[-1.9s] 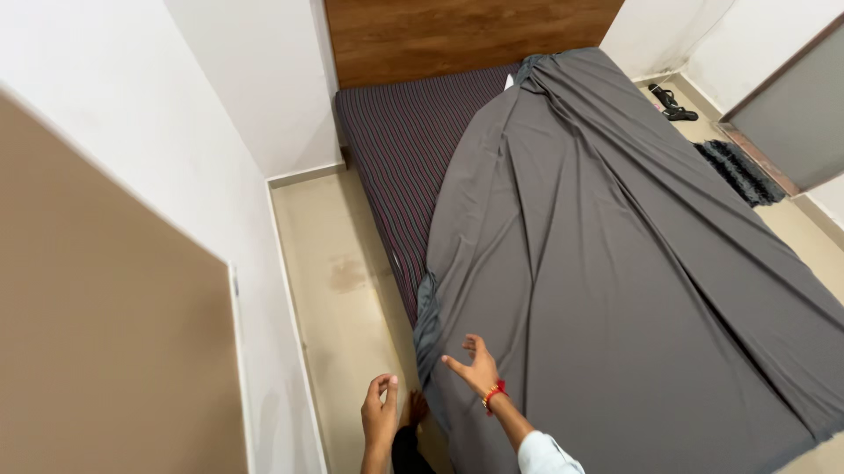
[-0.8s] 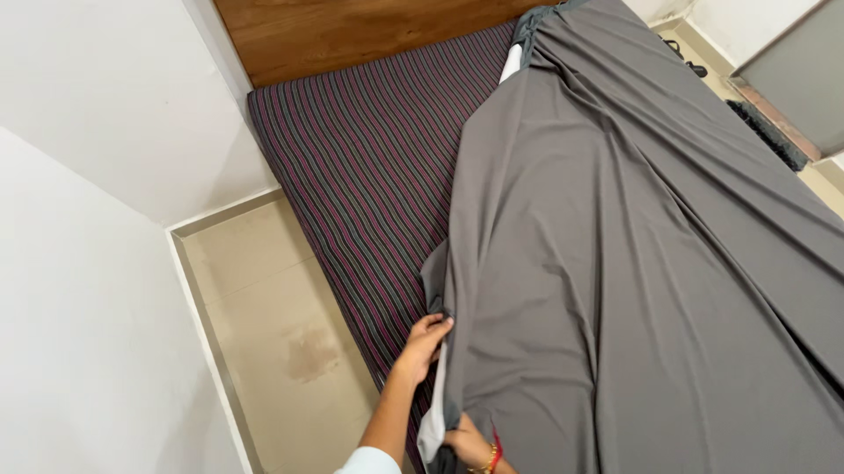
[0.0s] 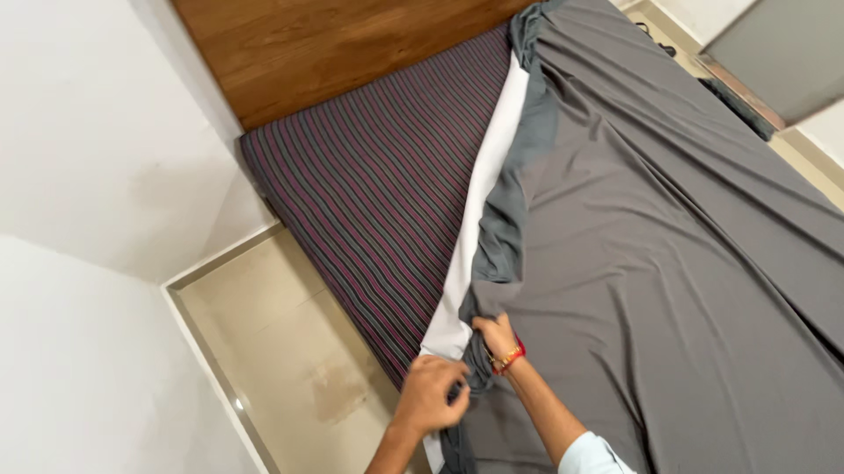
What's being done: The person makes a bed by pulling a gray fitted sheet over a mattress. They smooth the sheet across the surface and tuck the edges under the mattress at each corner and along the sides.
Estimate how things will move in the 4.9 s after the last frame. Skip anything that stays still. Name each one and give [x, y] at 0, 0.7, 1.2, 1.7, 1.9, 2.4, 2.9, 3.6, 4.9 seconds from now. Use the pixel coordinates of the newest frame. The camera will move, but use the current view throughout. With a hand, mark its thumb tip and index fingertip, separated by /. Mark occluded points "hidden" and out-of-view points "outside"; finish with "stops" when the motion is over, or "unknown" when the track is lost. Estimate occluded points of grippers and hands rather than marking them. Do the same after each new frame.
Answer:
gray fitted sheet: [640, 257] [599, 176] [482, 110] [456, 78] [452, 78] [447, 69] [446, 62] [472, 67] [467, 81]
left hand: [464, 387]/[462, 374] [429, 248]/[427, 249] [232, 155]/[222, 170] [269, 139]/[266, 136] [278, 134]/[261, 127] [270, 112]/[258, 126] [270, 156]/[269, 163] [273, 104]/[271, 111] [275, 178]/[282, 179]
right hand: [474, 321]/[478, 319] [411, 329]/[414, 302] [358, 169]/[370, 140] [318, 120]/[323, 106] [318, 111]/[325, 105] [300, 114]/[298, 94] [274, 111]/[289, 115] [359, 92]/[364, 94] [303, 111]/[307, 111]

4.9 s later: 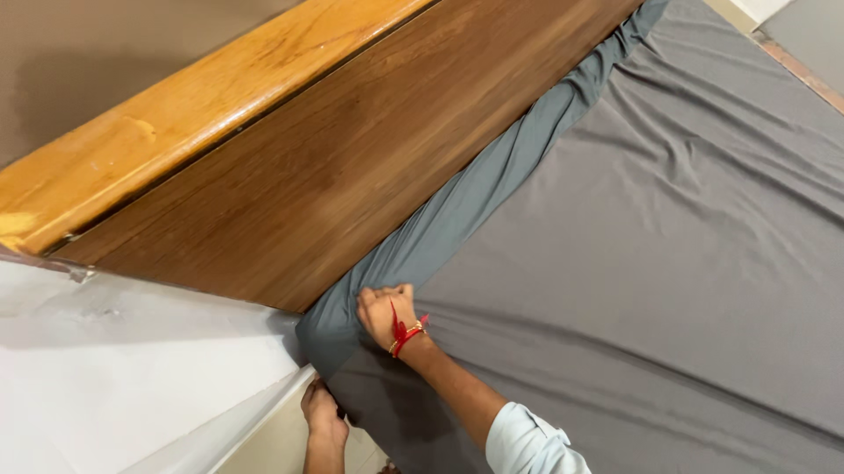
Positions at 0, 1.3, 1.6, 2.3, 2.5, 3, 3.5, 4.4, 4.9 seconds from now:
gray fitted sheet: [626, 263] [678, 328] [687, 334] [678, 303] [669, 275] [664, 249] [648, 257] [642, 254] [641, 254]
left hand: [319, 380]/[326, 370] [374, 437]/[366, 445] [359, 418]/[355, 429] [360, 289]/[354, 286] [353, 293]/[351, 292] [382, 301]/[352, 295] [345, 300]/[343, 305] [318, 333]/[317, 334] [313, 322]/[311, 328]
right hand: [359, 309]/[365, 307] outside outside [496, 326]/[521, 285] [460, 266]/[493, 263] [444, 249]/[449, 256] [423, 282]/[436, 248] [391, 284]/[386, 279] [373, 293]/[375, 282]

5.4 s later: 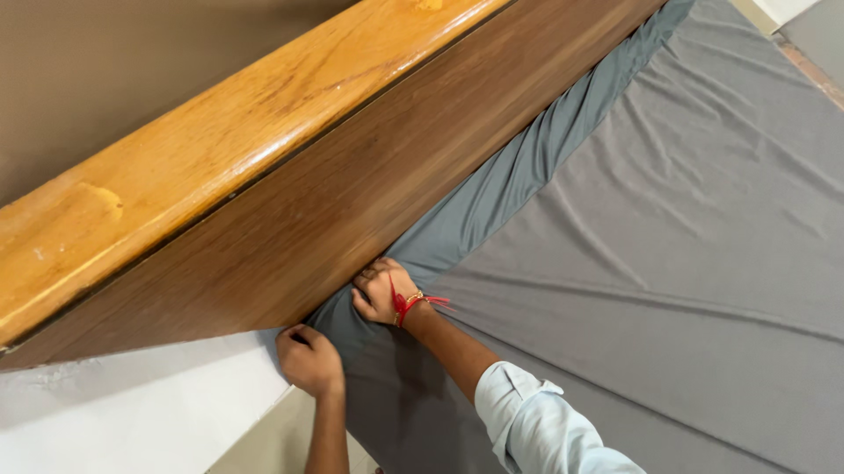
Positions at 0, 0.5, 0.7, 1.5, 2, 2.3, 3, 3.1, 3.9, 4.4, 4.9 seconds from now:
gray fitted sheet: [633, 263] [641, 271] [638, 271] [655, 249] [657, 249] [665, 281] [701, 370] [714, 367] [730, 346] [725, 411] [676, 472]
left hand: [300, 325]/[298, 327] [385, 292]/[359, 270] [395, 287]/[359, 272] [396, 289]/[366, 268] [398, 291]/[366, 269] [392, 289]/[353, 276] [499, 428]/[514, 390] [499, 433]/[514, 392] [501, 391]/[519, 359] [521, 408]/[532, 374] [489, 440]/[489, 422]
right hand: [355, 295]/[356, 281] [364, 289]/[357, 280] [426, 243]/[426, 236] [456, 209]/[459, 194] [424, 229]/[433, 219] [395, 251]/[419, 218] outside outside [577, 472]/[611, 462] outside outside

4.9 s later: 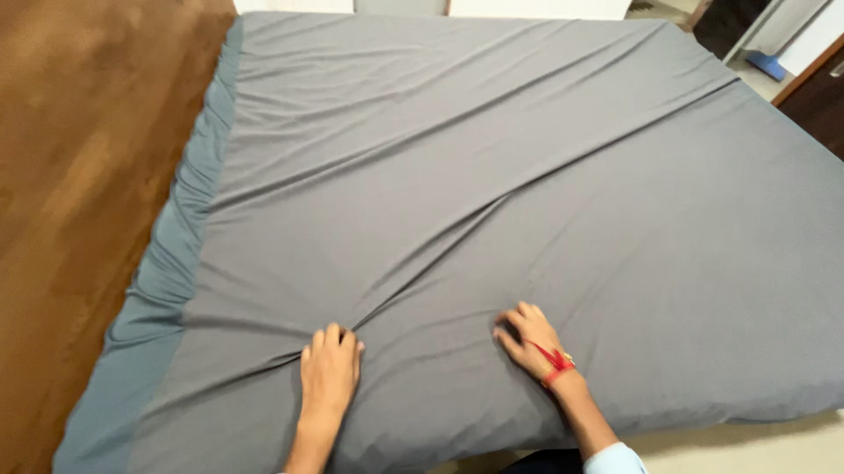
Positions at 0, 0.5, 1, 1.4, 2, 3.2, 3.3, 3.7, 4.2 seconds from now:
gray fitted sheet: [462, 230] [464, 246] [459, 246] [451, 248] [457, 255] [437, 279] [438, 274] [436, 275] [435, 263]
left hand: [363, 348]/[353, 339] [364, 446]/[353, 444] outside/[312, 465] outside outside [128, 461]/[81, 457] [111, 445]/[63, 449] outside/[76, 463] outside/[156, 471]
right hand: [495, 336]/[501, 324] [495, 411]/[502, 410] [485, 453]/[488, 437] [493, 467]/[490, 461] [485, 461]/[487, 459] [403, 473]/[408, 469] [402, 473]/[408, 470] [402, 473]/[410, 473] [397, 468]/[402, 465]

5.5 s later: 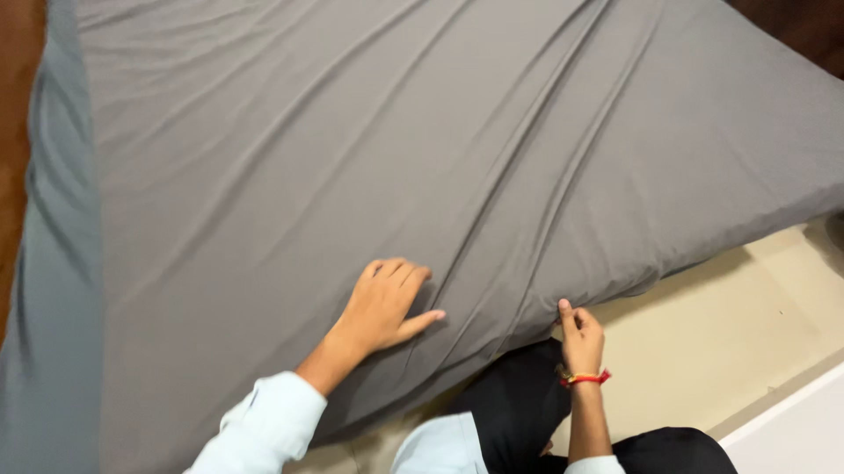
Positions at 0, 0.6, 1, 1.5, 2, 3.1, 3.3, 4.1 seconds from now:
gray fitted sheet: [369, 178] [402, 159] [411, 157] [413, 159] [414, 165] [472, 152] [474, 138] [486, 137]
left hand: [441, 314]/[425, 274] [495, 287]/[485, 234] [499, 288]/[487, 232] [497, 289]/[489, 237] [505, 317]/[506, 264] [587, 339]/[591, 276] [571, 352]/[580, 289] [577, 347]/[576, 288]
right hand: [562, 302]/[562, 320] [625, 317]/[616, 335] [631, 337]/[616, 352] [653, 292]/[651, 322] [663, 318]/[649, 335] [650, 323]/[639, 330] [635, 335]/[636, 338] [741, 322]/[732, 327]

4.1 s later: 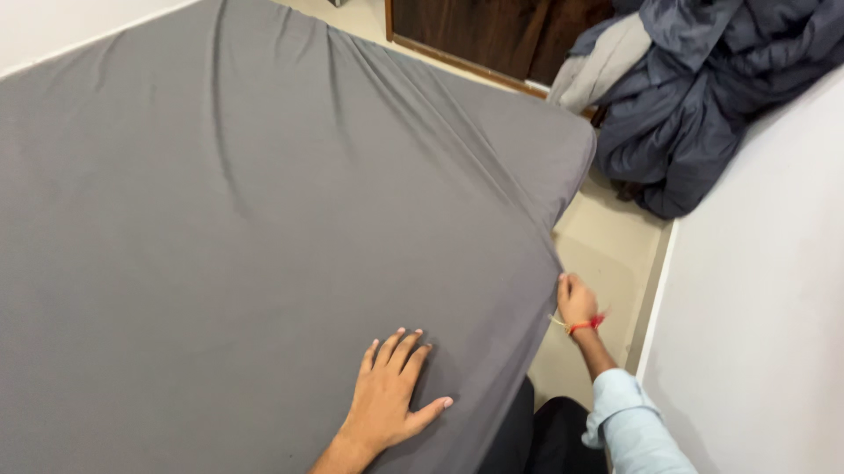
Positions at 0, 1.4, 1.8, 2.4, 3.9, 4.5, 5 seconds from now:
gray fitted sheet: [283, 237] [348, 202] [343, 203] [366, 178] [364, 139] [343, 169] [340, 157]
left hand: [448, 401]/[424, 345] [460, 324]/[438, 270] [459, 323]/[443, 272] [483, 288]/[456, 251] [563, 183]/[537, 159] [546, 190]/[516, 171] [507, 200]/[479, 176]
right hand: [557, 279]/[555, 284] [617, 269]/[617, 282] [573, 204]/[581, 211] [592, 213]/[592, 230] [593, 129]/[594, 136] [583, 142]/[596, 153] [596, 149]/[597, 161]

